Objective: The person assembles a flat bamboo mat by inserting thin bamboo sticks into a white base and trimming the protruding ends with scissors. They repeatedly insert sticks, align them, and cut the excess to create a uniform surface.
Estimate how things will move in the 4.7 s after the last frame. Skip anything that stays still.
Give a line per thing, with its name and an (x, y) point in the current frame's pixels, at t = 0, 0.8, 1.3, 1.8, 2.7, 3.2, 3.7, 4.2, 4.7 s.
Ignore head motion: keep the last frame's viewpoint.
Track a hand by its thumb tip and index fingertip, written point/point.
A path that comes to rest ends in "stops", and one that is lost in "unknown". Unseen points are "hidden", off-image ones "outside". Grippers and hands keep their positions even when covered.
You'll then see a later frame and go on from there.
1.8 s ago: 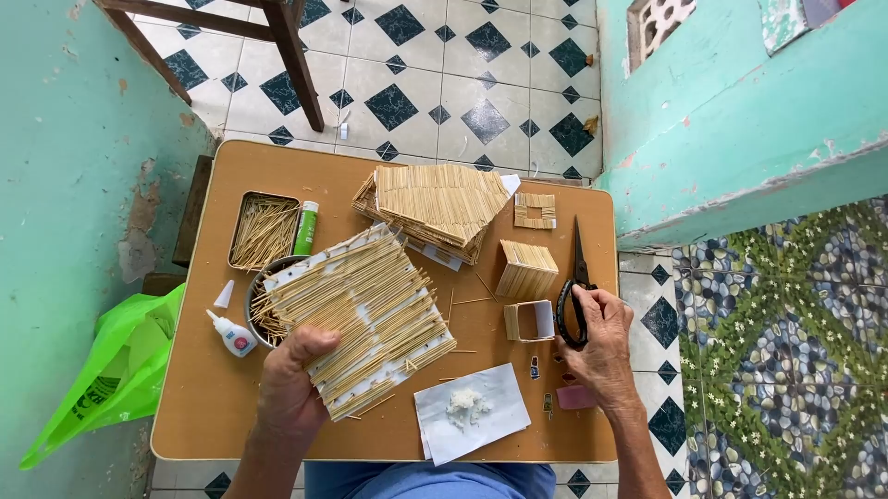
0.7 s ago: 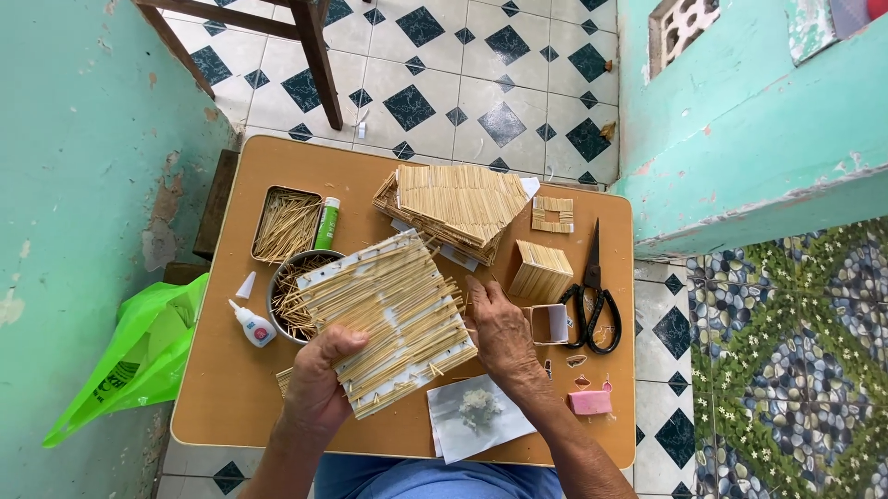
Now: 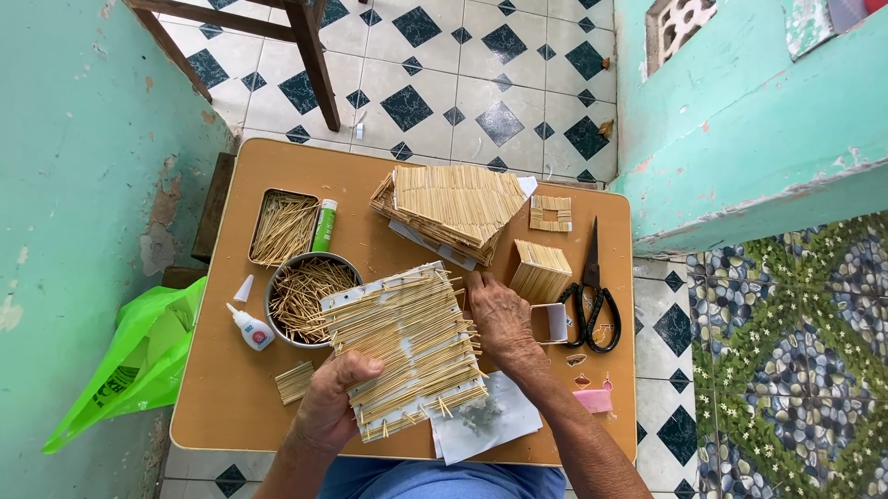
white base covered with bamboo sticks: (404, 351) (417, 388) (428, 405) (428, 406) (433, 405) (433, 405) (411, 391) (370, 378) (375, 378)
thin bamboo stick: hidden (533, 352) (515, 380) (511, 381) (505, 381) (505, 383) (487, 347) hidden hidden
thin bamboo stick: hidden (492, 306) (492, 306) (492, 306) (492, 306) (492, 306) (492, 306) (492, 306) (498, 335)
left hand: (379, 366)/(407, 359) (389, 406)/(420, 379) (400, 423)/(433, 388) (402, 421)/(435, 392) (405, 420)/(437, 390) (407, 422)/(437, 404) (380, 411)/(376, 418) (342, 400)/(365, 397) (345, 398)/(347, 407)
right hand: (475, 320)/(473, 284) (560, 361)/(574, 362) (538, 388)/(549, 392) (534, 390)/(544, 393) (514, 384)/(516, 385) (517, 387)/(519, 380) (514, 360)/(499, 345) (480, 322)/(486, 312) (485, 306)/(486, 308)

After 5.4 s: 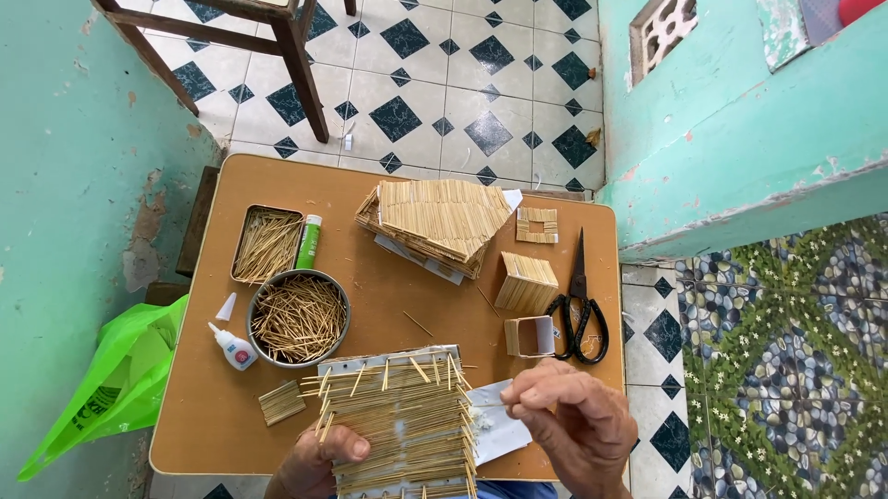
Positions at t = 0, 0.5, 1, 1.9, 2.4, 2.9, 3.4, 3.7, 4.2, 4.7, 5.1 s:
white base covered with bamboo sticks: (398, 426) (403, 426) (402, 427) (404, 428) (405, 424) (403, 425) (406, 424) (411, 420) stops
thin bamboo stick: (488, 405) (479, 413) (478, 413) (477, 413) (467, 413) (462, 407) (464, 406) (465, 399) (468, 399) (472, 393) (474, 394)
left hand: (362, 448)/(396, 425) (364, 448)/(387, 444) (365, 448)/(403, 421) (366, 447)/(395, 444) (367, 444)/(362, 456) (363, 446)/(355, 458) (368, 448)/(360, 461) (375, 441)/(401, 440) (381, 437)/(421, 414) (383, 435)/(414, 428) (384, 437)/(420, 407)
right hand: (517, 407)/(527, 399) (502, 413)/(509, 408) (499, 413)/(510, 408) (496, 418)/(505, 414) (483, 418)/(485, 414) (473, 415)/(479, 404) (475, 411)/(478, 406) (477, 397)/(477, 393) (473, 399)/(479, 395) (480, 391)/(482, 388) (479, 395)/(483, 389)

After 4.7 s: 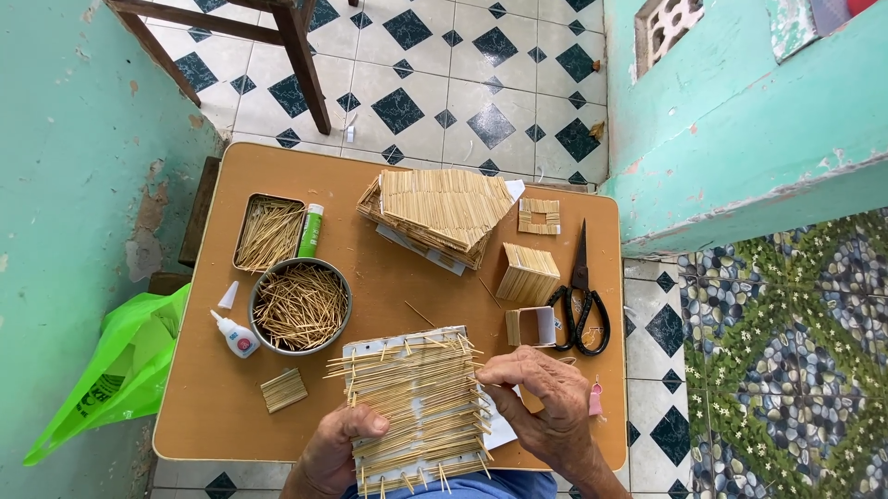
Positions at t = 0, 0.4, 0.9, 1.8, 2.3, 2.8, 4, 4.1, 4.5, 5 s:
white base covered with bamboo sticks: (416, 408) (414, 410) (416, 412) (415, 418) (417, 417) (415, 413) (434, 402) (440, 398) (454, 396) (456, 398)
thin bamboo stick: (472, 378) (474, 380) (477, 382) (474, 388) (474, 389) (473, 380) (491, 364) (496, 360) (512, 360) (514, 363)
left hand: (384, 424)/(415, 417) (384, 426)/(421, 397) (384, 427)/(421, 401) (387, 423)/(425, 416) (387, 424)/(423, 416) (387, 417)/(423, 416) (412, 408)/(442, 401) (421, 402)/(452, 394) (432, 400)/(462, 391) (433, 402)/(466, 392)
right hand: (480, 379)/(482, 376) (479, 384)/(483, 378) (485, 387)/(487, 380) (480, 392)/(482, 389) (481, 393)/(482, 390) (479, 385)/(478, 378) (502, 364)/(497, 360) (511, 360)/(504, 356) (534, 362)/(526, 355) (533, 363)/(527, 358)

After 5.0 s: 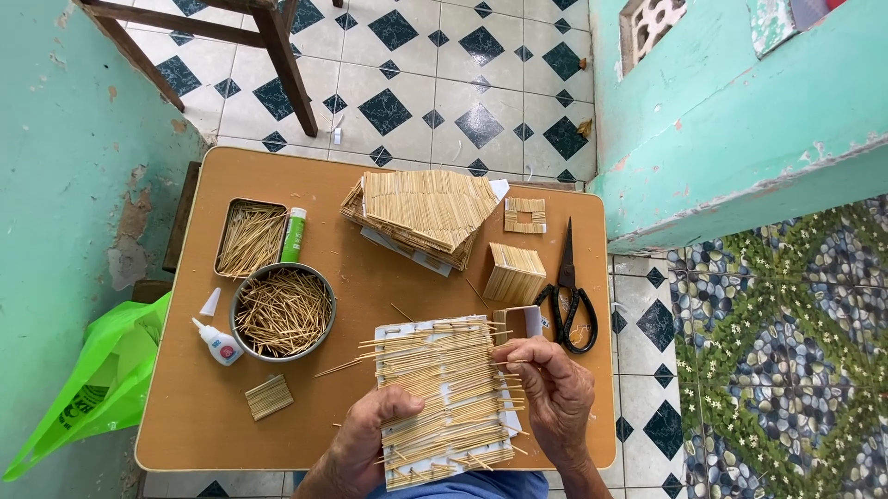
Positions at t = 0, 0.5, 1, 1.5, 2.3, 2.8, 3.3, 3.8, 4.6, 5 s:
white base covered with bamboo sticks: (443, 399) (435, 394) (442, 386) (447, 349) (453, 338) (458, 355) (442, 359) (435, 369) stops
black scissors: (566, 281) (566, 281) (566, 281) (567, 282) (587, 296) (622, 325) (597, 353) (587, 349) (588, 362) (574, 363)
thin bamboo stick: (499, 363) (501, 351) (505, 342) hidden hidden hidden hidden hidden hidden hidden
left hand: (419, 405)/(453, 393) (414, 404)/(449, 378) (421, 396)/(450, 374) (437, 361)/(444, 362) (447, 350)/(448, 355) (442, 369)/(462, 353) (422, 374)/(449, 360) (403, 381)/(432, 376) stops
right hand: (518, 362)/(512, 358) (521, 361)/(517, 346) (540, 350)/(529, 337) (552, 323)/(579, 307) (595, 328)/(598, 300) (608, 384)/(604, 318) (580, 403)/(602, 326) (568, 392)/(597, 328) (566, 402)/(595, 336) (556, 408)/(584, 339)

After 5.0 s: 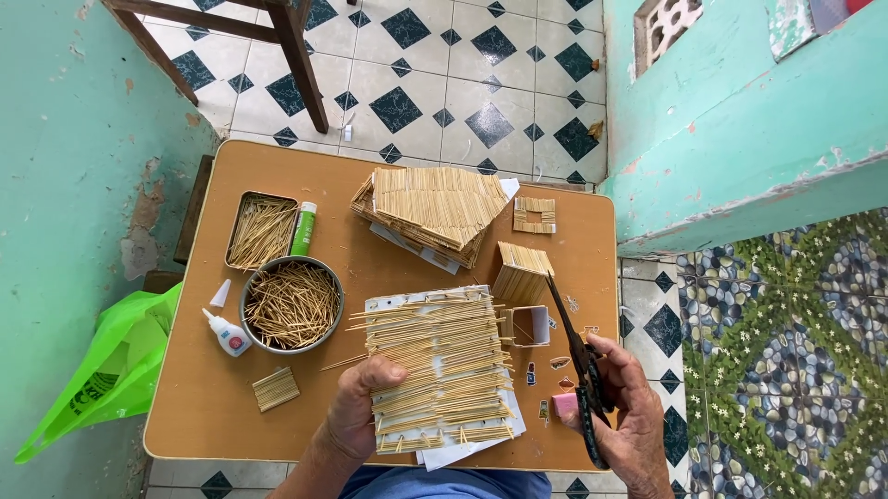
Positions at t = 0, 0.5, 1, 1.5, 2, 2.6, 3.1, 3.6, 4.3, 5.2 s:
white base covered with bamboo sticks: (437, 369) (442, 371) (443, 361) (447, 359) (451, 356) (449, 355) (454, 357) (461, 359) stops
black scissors: (580, 363) (576, 367) (566, 374) (560, 376) (557, 372) (560, 369) (550, 357) stops
left hand: (402, 375)/(433, 368) (405, 377)/(451, 360) (412, 365)/(449, 350) (426, 368)/(455, 344) (439, 374)/(455, 362) (439, 372)/(448, 368) (445, 375)/(459, 363) (455, 375)/(466, 357) (453, 375)/(461, 367) (455, 373)/(463, 370)
right hand: (561, 408)/(591, 340) (556, 412)/(588, 345) (551, 418)/(586, 350) (542, 434)/(584, 356) (543, 429)/(581, 354) (547, 427)/(582, 351) (532, 417)/(578, 336) (532, 406)/(579, 333) (528, 395)/(570, 338) (538, 395)/(563, 347)

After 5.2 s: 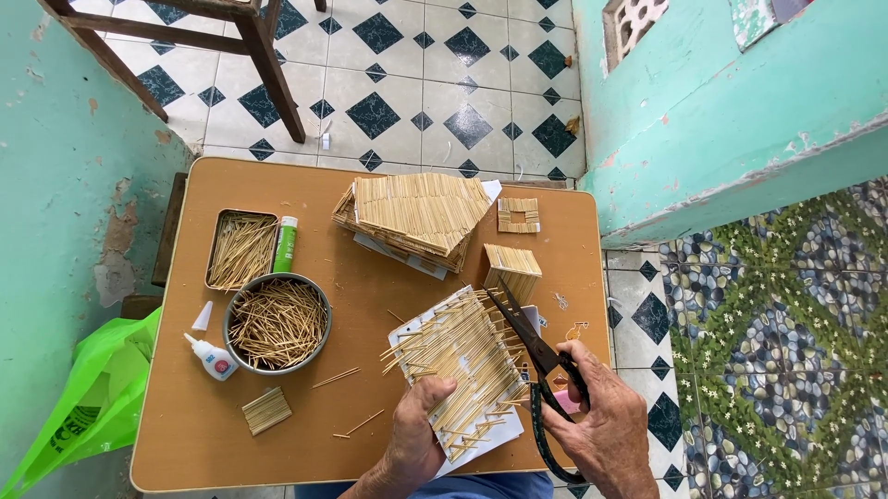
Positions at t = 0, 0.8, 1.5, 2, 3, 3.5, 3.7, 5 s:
white base covered with bamboo sticks: (458, 370) (457, 369) (438, 367) (415, 368) (393, 346) (392, 357) (380, 364) (435, 410)
black scissors: (542, 356) (547, 349) (589, 323) (574, 337) (519, 421) (575, 350) (597, 293) (570, 277)
left hand: (449, 381)/(456, 376) (447, 380)/(454, 376) (422, 383)/(428, 380) (389, 382)/(402, 377) (362, 367)/(364, 371) (362, 385)/(368, 395) (354, 390)/(359, 397) (407, 418)/(451, 401)
right hand: (533, 396)/(554, 347) (526, 395)/(554, 349) (570, 356)/(604, 323) (561, 372)/(584, 328) (503, 441)/(503, 384) (574, 384)/(590, 338) (590, 317)/(621, 294) (501, 345)/(495, 319)

